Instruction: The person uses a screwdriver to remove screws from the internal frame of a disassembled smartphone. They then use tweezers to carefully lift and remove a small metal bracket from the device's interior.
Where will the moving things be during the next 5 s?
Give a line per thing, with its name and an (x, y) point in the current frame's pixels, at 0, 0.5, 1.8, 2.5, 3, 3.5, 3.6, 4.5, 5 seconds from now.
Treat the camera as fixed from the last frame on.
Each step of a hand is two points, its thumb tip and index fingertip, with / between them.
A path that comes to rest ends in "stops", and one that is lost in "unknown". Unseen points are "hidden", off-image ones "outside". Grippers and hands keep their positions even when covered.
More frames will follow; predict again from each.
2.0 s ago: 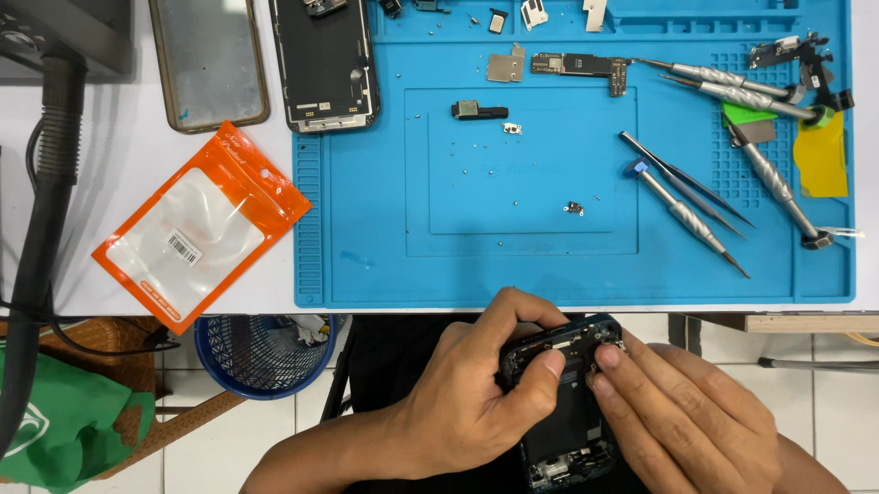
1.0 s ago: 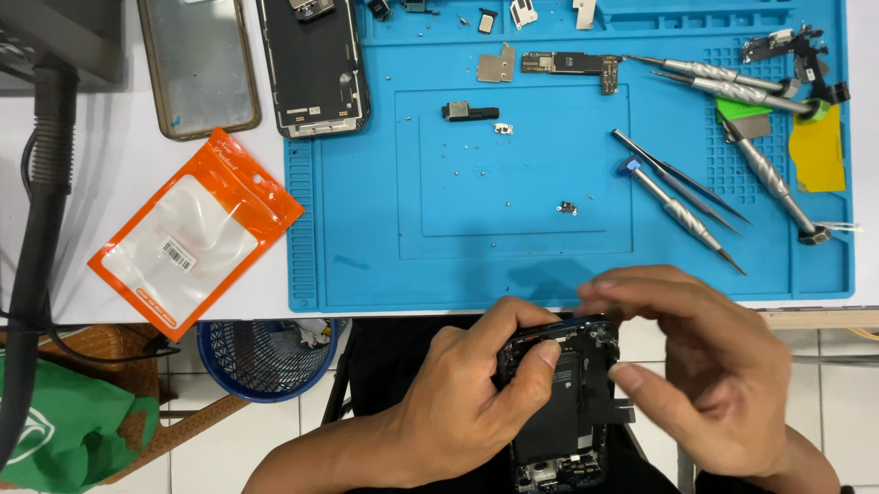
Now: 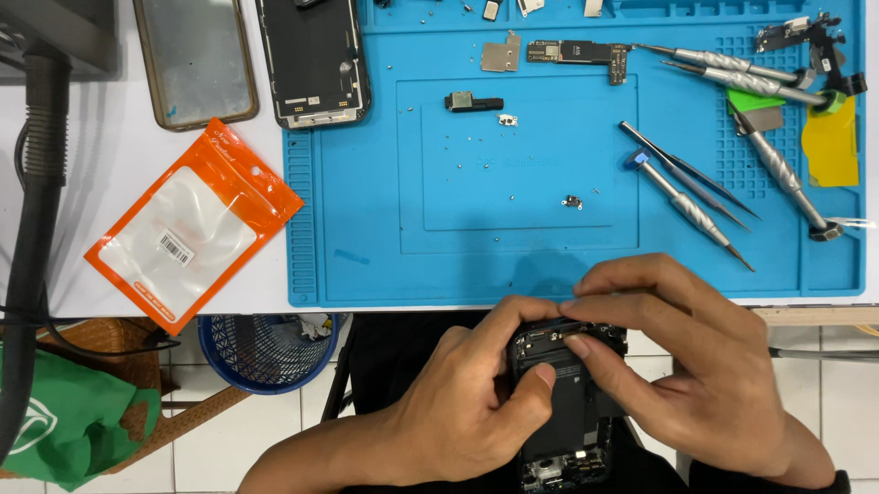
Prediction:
left hand: (547, 371)/(560, 322) (553, 374)/(567, 325) (549, 355)/(555, 343) (544, 345)/(555, 344) (540, 343)/(550, 331) (546, 352)/(541, 357) (545, 353)/(540, 363) (533, 367)/(551, 363) (527, 357)/(554, 353)
right hand: (573, 335)/(568, 307) (565, 348)/(573, 314) (565, 362)/(571, 319) (571, 340)/(567, 306) (568, 340)/(569, 312) (575, 343)/(572, 322) (564, 355)/(575, 322) (565, 354)/(581, 331) (565, 357)/(573, 326)

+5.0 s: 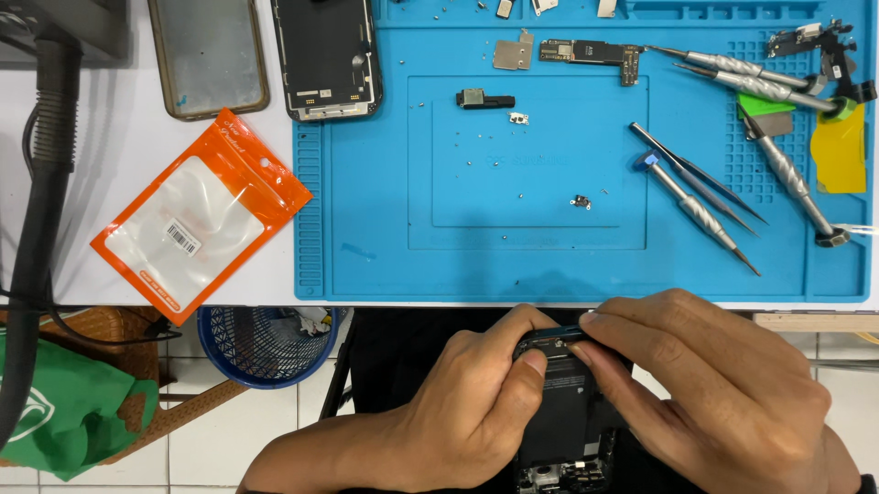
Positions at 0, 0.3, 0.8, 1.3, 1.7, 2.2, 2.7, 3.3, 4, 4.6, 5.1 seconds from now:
opened smartphone frame with battery: (567, 412) (566, 413) (561, 413) (556, 408) (550, 399) (525, 341) (502, 299) (502, 281) stops
silver screwdriver with black cap: (786, 172) (786, 172) (786, 172) (786, 172) (786, 172) (786, 172) (786, 172) (786, 172) (779, 156) (802, 142) (748, 189)
left hand: (539, 354)/(564, 352) (544, 355)/(564, 349) (548, 359)/(558, 355) (553, 345)/(552, 361) (537, 313)/(522, 347) (525, 299)/(505, 238) (503, 281)/(486, 225) (502, 270)/(486, 218) (504, 272)/(494, 220) (503, 275)/(495, 216) (502, 274)/(495, 212)
right hand: (577, 356)/(586, 324) (575, 351)/(591, 325) (573, 353)/(585, 325) (570, 351)/(582, 316) (695, 306)/(686, 229) (808, 217)/(795, 206) (873, 192)/(862, 182) outside (799, 164)/(812, 160) (824, 152)/(789, 128) (789, 179)/(784, 188)

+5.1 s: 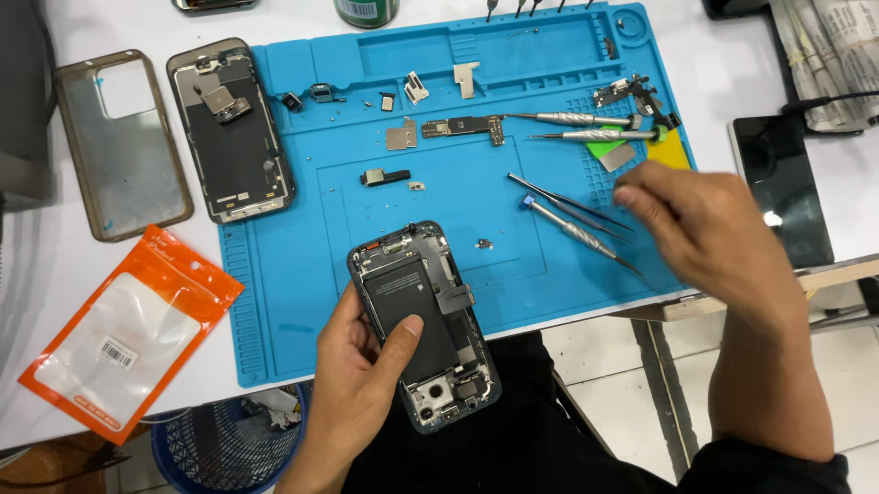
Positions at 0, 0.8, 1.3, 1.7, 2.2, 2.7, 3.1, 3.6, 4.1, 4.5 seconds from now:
opened smartphone frame with battery: (423, 327) (411, 322) (416, 325) (424, 321) (427, 313) (424, 315) (423, 317) (420, 320) (455, 303) (454, 300)
silver screwdriver with black cap: (611, 208) (571, 273) (585, 268) (583, 264) (556, 323) (526, 338) (525, 339) (542, 325) (487, 301) (472, 295)
left hand: (415, 320)/(404, 268) (402, 312)/(392, 263) (411, 315)/(397, 264) (421, 325)/(367, 257) (436, 328)/(447, 315) (427, 325)/(436, 330) (433, 334)/(432, 332) (432, 342)/(422, 269) (433, 299)/(395, 232) (433, 301)/(397, 233)
right hand: (617, 199)/(621, 205) (551, 268)/(525, 244) (599, 294)/(563, 248) (588, 278)/(572, 251) (560, 358)/(530, 301) (532, 368)/(497, 319) (535, 368)/(497, 321) (537, 352)/(522, 307) (487, 327)/(479, 294) (467, 311)/(458, 283)

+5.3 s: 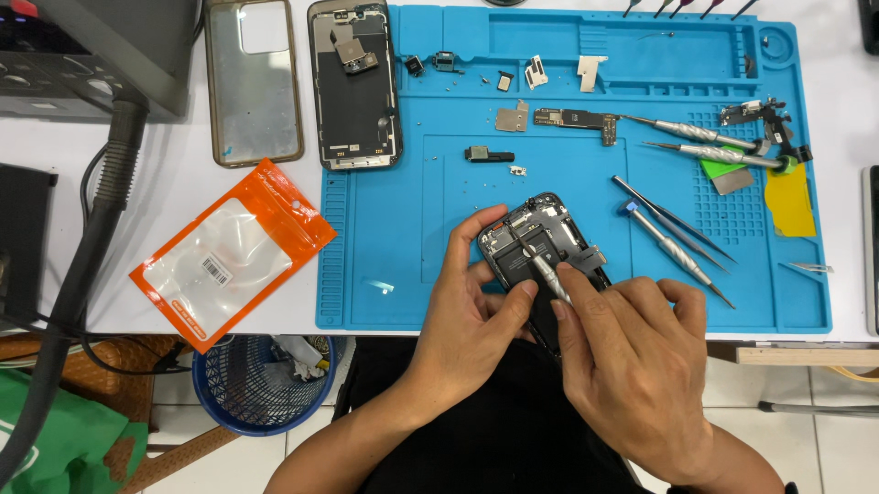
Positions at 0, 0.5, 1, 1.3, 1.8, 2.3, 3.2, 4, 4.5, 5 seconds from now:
silver screwdriver with black cap: (555, 285) (556, 280) (553, 276) (554, 280) (550, 273) (552, 276) (547, 273) (540, 271) stops
left hand: (534, 285)/(510, 212) (527, 287)/(503, 208) (528, 284)/(501, 207) (528, 287)/(501, 210) (526, 287)/(501, 208) (527, 289)/(501, 210) (524, 287)/(495, 209) stops
right hand: (562, 297)/(561, 267) (551, 290)/(565, 276) (551, 289)/(558, 268) (552, 288)/(556, 264) (553, 285)/(557, 262) (544, 281)/(558, 249) (543, 276)/(551, 252) (535, 284)/(540, 242) (537, 284)/(538, 256) (539, 284)/(537, 257)

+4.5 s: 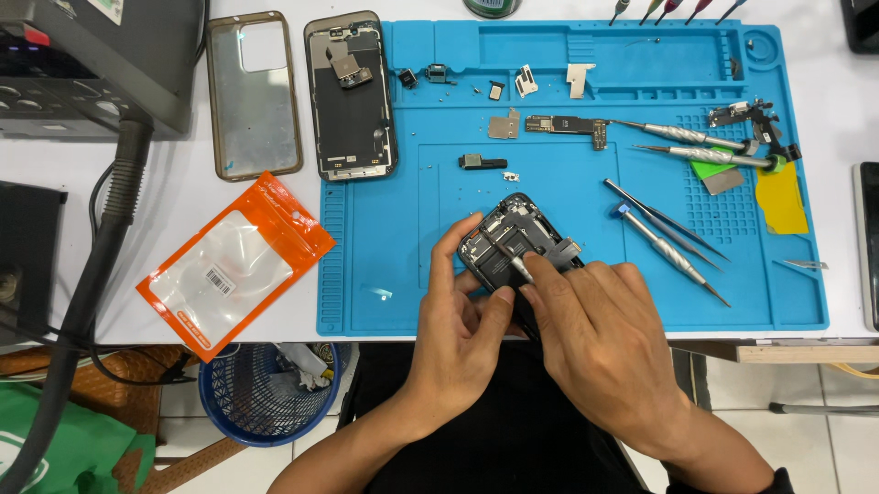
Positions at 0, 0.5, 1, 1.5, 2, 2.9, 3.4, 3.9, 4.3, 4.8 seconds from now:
opened smartphone frame with battery: (538, 285) (539, 284) (480, 266) (485, 283) (536, 304) (530, 303) (529, 301) (527, 287) stops
silver screwdriver with black cap: (529, 276) (528, 275) (660, 278) (666, 290) (624, 348) (613, 347) (640, 303) (566, 283) stops
left hand: (511, 292)/(481, 217) (510, 291)/(481, 216) (445, 274)/(385, 212) (470, 292)/(485, 285) (544, 324)/(541, 308) (530, 316)/(531, 320) (514, 296)/(432, 195) (515, 282)/(486, 216) stops
right hand: (529, 286)/(529, 259) (531, 286)/(527, 260) (652, 291)/(659, 265) (651, 294)/(652, 273) (621, 362)/(615, 317) (608, 361)/(587, 328) (635, 318)/(658, 291) (565, 296)/(571, 263) (560, 291)/(564, 261) (558, 291)/(561, 261)

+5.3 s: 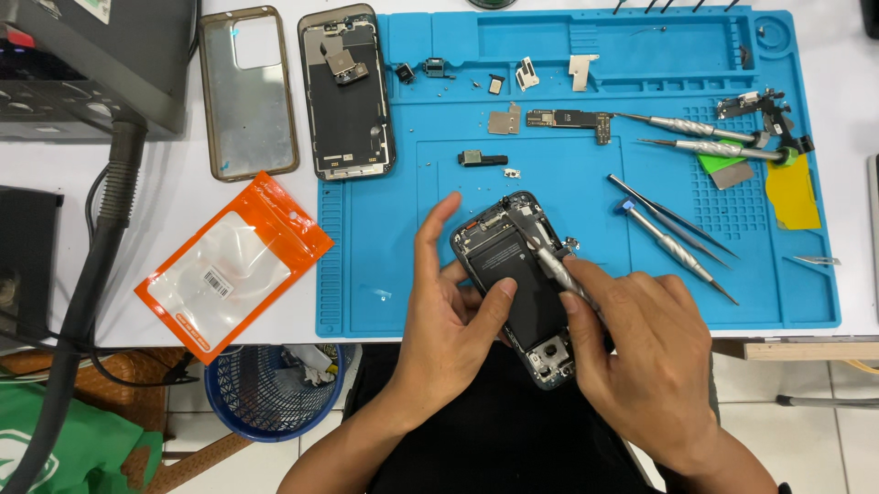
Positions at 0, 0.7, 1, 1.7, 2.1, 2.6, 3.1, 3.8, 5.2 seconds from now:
silver screwdriver with black cap: (563, 277) (592, 317) (594, 317) (596, 319) (592, 319) (561, 281) (553, 278) stops
left hand: (510, 283)/(459, 198) (507, 282)/(510, 279) (510, 286)/(512, 285) (512, 288)/(514, 283) (528, 299)/(526, 267) (511, 286)/(448, 193) (510, 288)/(464, 198) (512, 288)/(471, 207) (514, 291)/(473, 211)
right hand: (567, 297)/(569, 262) (606, 325)/(577, 307) (598, 334)/(581, 306) (601, 339)/(584, 307) (598, 337)/(583, 307) (562, 288)/(560, 264) (554, 284)/(553, 262) (550, 281)/(552, 257) (521, 286)/(547, 239)

